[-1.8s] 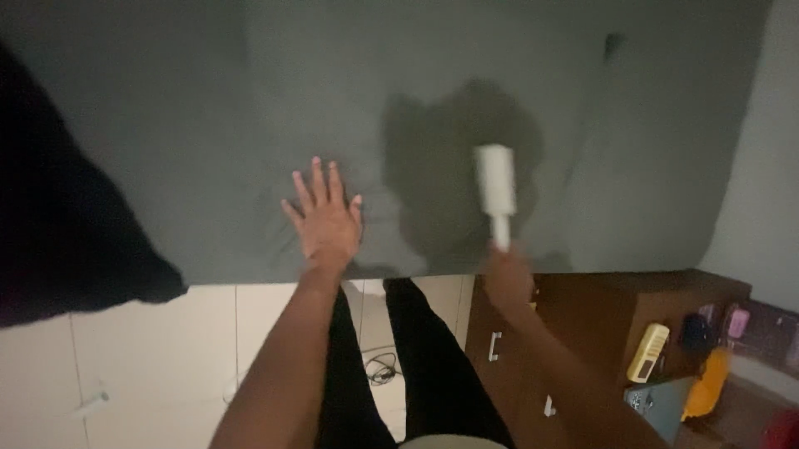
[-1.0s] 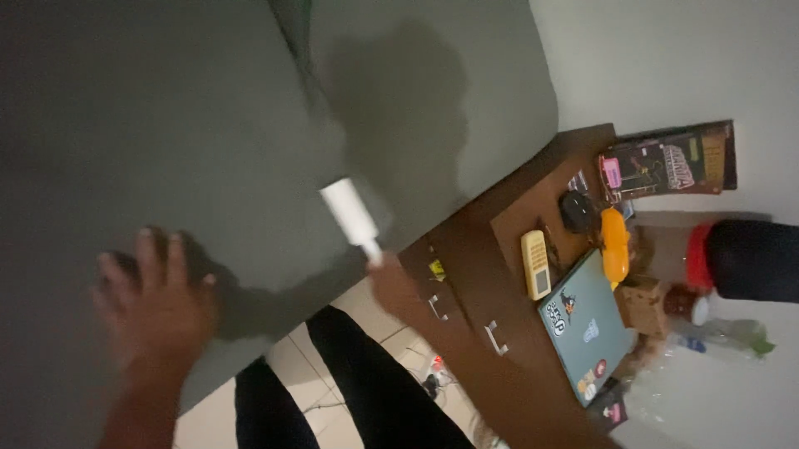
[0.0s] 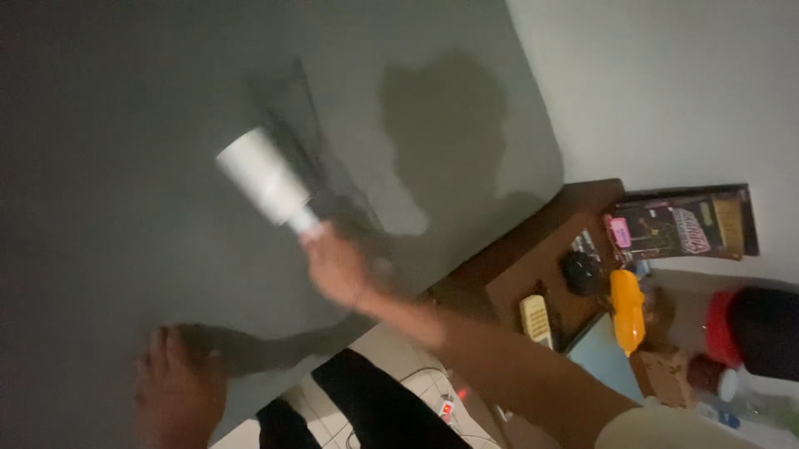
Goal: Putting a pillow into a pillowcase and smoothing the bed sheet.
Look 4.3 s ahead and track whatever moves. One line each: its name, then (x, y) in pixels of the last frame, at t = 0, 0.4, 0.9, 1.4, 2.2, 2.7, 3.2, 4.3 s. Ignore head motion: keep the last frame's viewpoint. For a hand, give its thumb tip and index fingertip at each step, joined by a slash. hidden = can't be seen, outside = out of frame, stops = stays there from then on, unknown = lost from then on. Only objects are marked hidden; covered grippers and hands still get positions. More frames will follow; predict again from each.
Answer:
white lint roller: (277, 191) (277, 164) (139, 351) (232, 152) (164, 388) (155, 382) (179, 176) (368, 138)
left hand: (215, 355)/(175, 331) (154, 351)/(97, 352) (188, 360)/(124, 355) (192, 363)/(135, 359) (185, 406)/(174, 419) (163, 419)/(167, 421) (173, 424)/(180, 434) (160, 312)/(113, 301)
right hand: (311, 243)/(321, 247) (315, 206)/(327, 211) (201, 342)/(227, 325) (265, 199)/(276, 202) (201, 354)/(222, 332) (199, 352)/(211, 325) (232, 211)/(254, 209) (374, 166)/(382, 180)

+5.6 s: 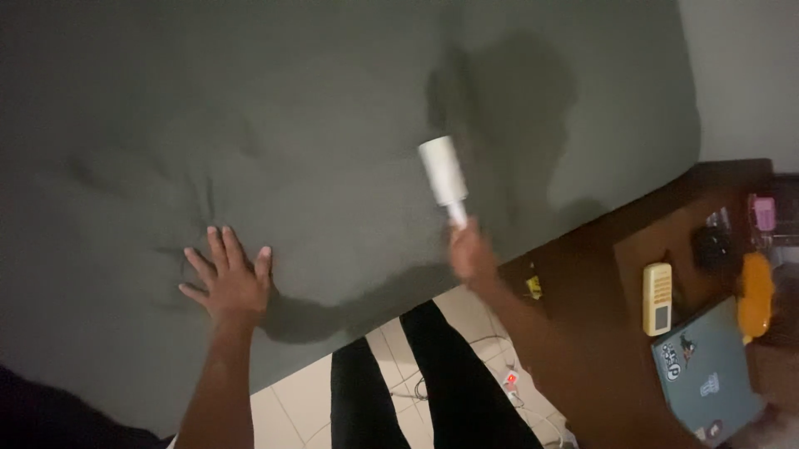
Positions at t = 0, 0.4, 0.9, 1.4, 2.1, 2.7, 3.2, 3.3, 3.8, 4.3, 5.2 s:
white lint roller: (447, 185) (281, 253) (397, 93) (363, 216) (458, 226) (430, 245) (370, 241) (361, 258) (346, 179) (462, 55) (474, 117)
left hand: (267, 252)/(224, 229) (274, 264)/(224, 245) (283, 273)/(215, 259) (293, 306)/(224, 313) (326, 231)/(283, 198) (336, 244)/(318, 222) (338, 263)/(309, 232) (340, 265)/(310, 235) (339, 266)/(311, 235) (291, 248)/(240, 215) (304, 253)/(250, 221)
right hand: (453, 239)/(457, 234) (335, 270)/(345, 255) (400, 157)/(409, 139) (405, 248)/(406, 236) (448, 286)/(452, 287) (433, 293)/(437, 292) (404, 283)/(410, 281) (407, 282)/(413, 280) (370, 220)/(384, 221) (407, 135)/(413, 139) (459, 160)/(464, 145)

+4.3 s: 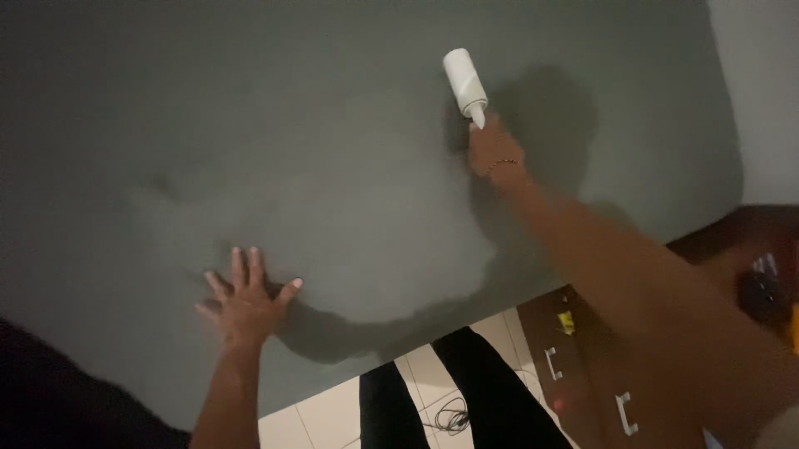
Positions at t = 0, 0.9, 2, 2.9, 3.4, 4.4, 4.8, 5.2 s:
white lint roller: (469, 92) (482, 151) (337, 260) (341, 239) (361, 274) (458, 224) (383, 277) (560, 234)
left hand: (302, 283)/(254, 249) (314, 287)/(263, 256) (309, 288)/(249, 264) (271, 359)/(262, 385) (273, 379)/(270, 381) (298, 304)/(261, 291) (383, 266)/(353, 245) (481, 281)/(463, 254)
right hand: (416, 170)/(423, 172) (468, 193)/(473, 177) (385, 299)/(363, 278) (390, 279)/(377, 265) (386, 314)/(386, 319) (462, 286)/(446, 265) (417, 326)/(405, 303) (561, 287)/(567, 262)

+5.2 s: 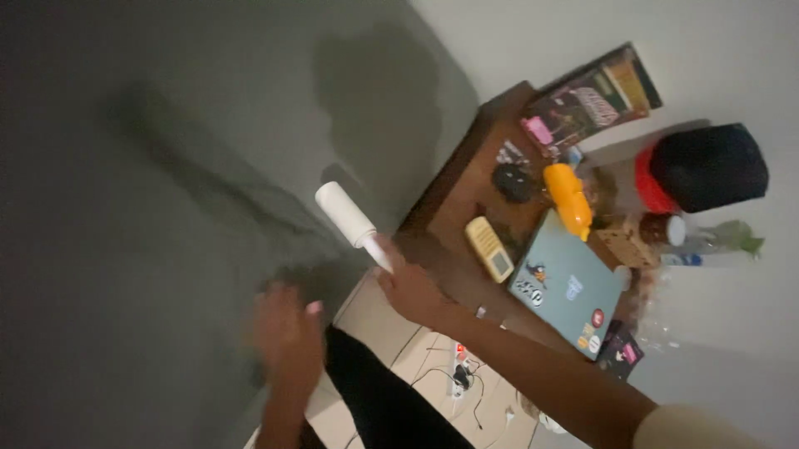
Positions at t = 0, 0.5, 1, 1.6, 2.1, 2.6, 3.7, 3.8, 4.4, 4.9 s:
white lint roller: (355, 224) (569, 198) (569, 193) (563, 201) stops
pillow in gray pillowcase: (144, 268) (144, 268) (144, 268) (209, 283) (263, 271) (238, 286) (308, 165) (304, 171) (265, 202) (280, 235)
left hand: (313, 309)/(287, 292) (489, 245)/(476, 231) (501, 229)/(488, 220) (272, 390)/(287, 378) outside (178, 401)/(182, 390) outside outside outside outside/(7, 304)
right hand: (380, 272)/(379, 242) (589, 213)/(587, 197) (586, 202)/(583, 183) (370, 232)/(377, 228) (416, 200)/(410, 188) (219, 442)/(160, 412) (359, 69)/(364, 70) (369, 54)/(387, 59) (384, 127)/(398, 121) (215, 447)/(216, 420)

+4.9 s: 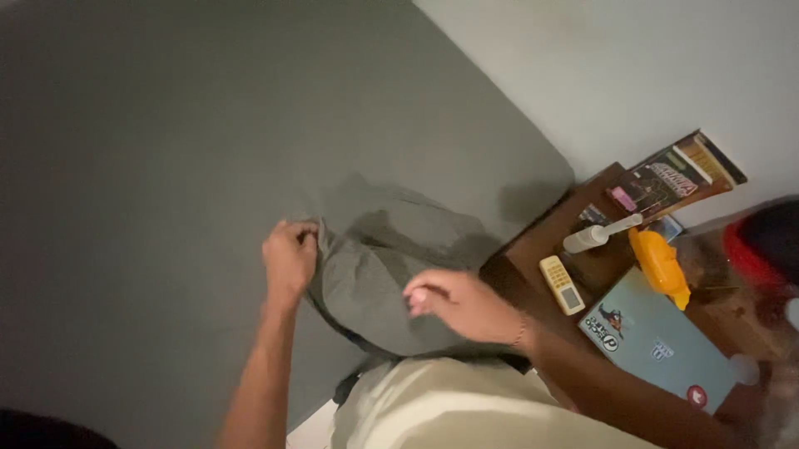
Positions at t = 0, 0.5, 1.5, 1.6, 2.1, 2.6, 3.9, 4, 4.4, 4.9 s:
pillow in gray pillowcase: (397, 277) (376, 255) (323, 221) (319, 220) (310, 219) (311, 212) (315, 266) (323, 271) (313, 300) (310, 291)
left hand: (307, 234)/(310, 227) (231, 190)/(233, 179) (144, 191)/(158, 179) (144, 192)/(156, 177) (152, 213)/(157, 196) (188, 211)/(181, 200) (352, 280)/(338, 280) (348, 284)/(341, 278) (359, 318)/(359, 314) (345, 313)/(341, 325)
right hand: (416, 291)/(409, 291) (444, 300)/(450, 296) (412, 196)/(424, 183) (374, 199)/(384, 186) (345, 203)/(336, 186) (334, 186)/(331, 179) (356, 262)/(364, 264) (363, 260)/(369, 264) (360, 286)/(377, 283) (363, 286)/(372, 284)

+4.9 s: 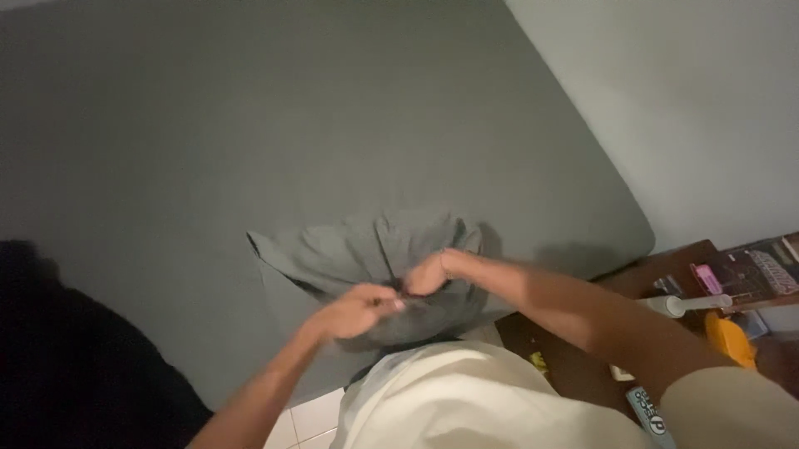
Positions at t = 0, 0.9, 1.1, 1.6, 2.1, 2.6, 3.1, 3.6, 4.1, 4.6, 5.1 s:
pillow in gray pillowcase: (368, 277) (388, 269) (399, 266) (373, 264) (349, 225) (380, 254) (377, 237) (353, 200) (345, 131) (376, 257) (351, 249)
left hand: (398, 306)/(390, 316) (315, 292)/(311, 283) (328, 307)/(332, 295) (251, 271)/(245, 260) (214, 289)/(204, 289) (247, 304)/(245, 283) (242, 260)/(235, 262) (185, 136)/(181, 159) (184, 132)/(187, 158) (352, 360)/(351, 357) (347, 342)/(315, 361)
right hand: (407, 283)/(413, 283) (471, 234)/(482, 223) (486, 224)/(489, 211) (480, 215)/(498, 214) (514, 143)/(518, 147) (504, 140)/(523, 143) (520, 128)/(545, 133) (493, 78)/(499, 87) (518, 42)/(521, 63) (501, 292)/(515, 296) (444, 269)/(459, 253)

